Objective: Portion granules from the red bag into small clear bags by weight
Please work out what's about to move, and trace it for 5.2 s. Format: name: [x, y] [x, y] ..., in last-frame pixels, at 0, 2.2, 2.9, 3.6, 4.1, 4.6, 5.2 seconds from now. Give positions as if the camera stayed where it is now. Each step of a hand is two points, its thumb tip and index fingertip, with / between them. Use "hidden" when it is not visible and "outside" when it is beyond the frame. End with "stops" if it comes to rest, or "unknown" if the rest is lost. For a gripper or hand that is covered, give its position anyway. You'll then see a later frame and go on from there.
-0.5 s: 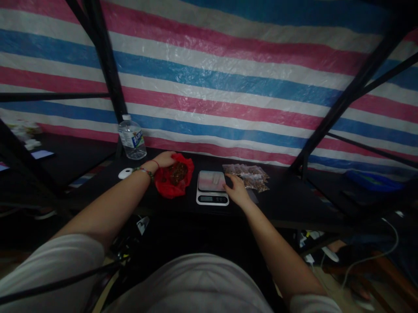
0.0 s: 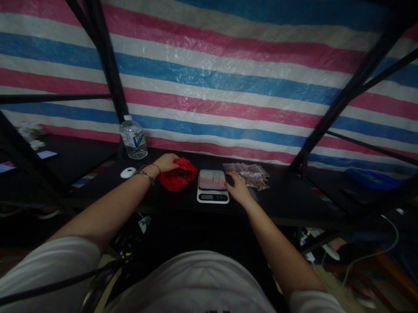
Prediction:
red plastic bag of granules: [178, 175] [176, 177] stops
small clear measuring cup: [216, 179] [186, 176] [178, 178] [182, 173] stops
left hand: [178, 165]/[181, 165] [183, 186]/[185, 183] [178, 184]/[176, 182] [177, 175]/[181, 173] [173, 175]/[180, 172] [173, 172]/[178, 165] [177, 175]/[181, 174]
right hand: [226, 183]/[226, 173] [188, 180]/[184, 175] [180, 181]/[180, 182] [179, 181]/[178, 176] [179, 182]/[177, 175] [178, 180]/[175, 171] [179, 183]/[175, 176]

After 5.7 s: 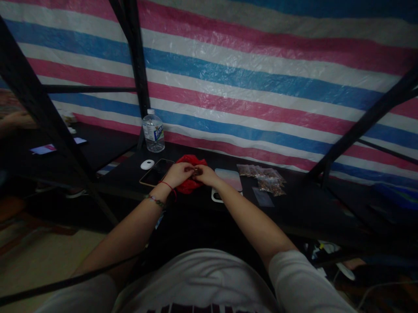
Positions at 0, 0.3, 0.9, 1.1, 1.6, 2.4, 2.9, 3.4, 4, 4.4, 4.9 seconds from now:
small clear measuring cup: [197, 171] [199, 168] [200, 169] [201, 169] [227, 171] [231, 177] stops
small clear zip bag: [263, 197] [263, 197] [263, 197] [263, 197] [263, 197] hidden hidden [260, 190] [243, 193] [238, 201] [234, 188]
left hand: [194, 171]/[196, 170] [188, 167]/[191, 165] [194, 173]/[202, 169] [195, 173]/[203, 167] [192, 174]/[197, 170] [193, 181]/[193, 180] [201, 182]/[197, 183] [206, 174]/[204, 178] [225, 193]/[228, 188] [227, 199]/[226, 199] [221, 188]/[218, 189]
right hand: [192, 179]/[191, 172] [196, 175]/[195, 167] [196, 175]/[196, 168] [197, 174]/[198, 168] [223, 174]/[225, 169] [256, 192]/[256, 191] [259, 192]/[256, 191] [256, 191]/[255, 191] [241, 190]/[240, 189] [233, 197]/[232, 196] [242, 191]/[235, 182]

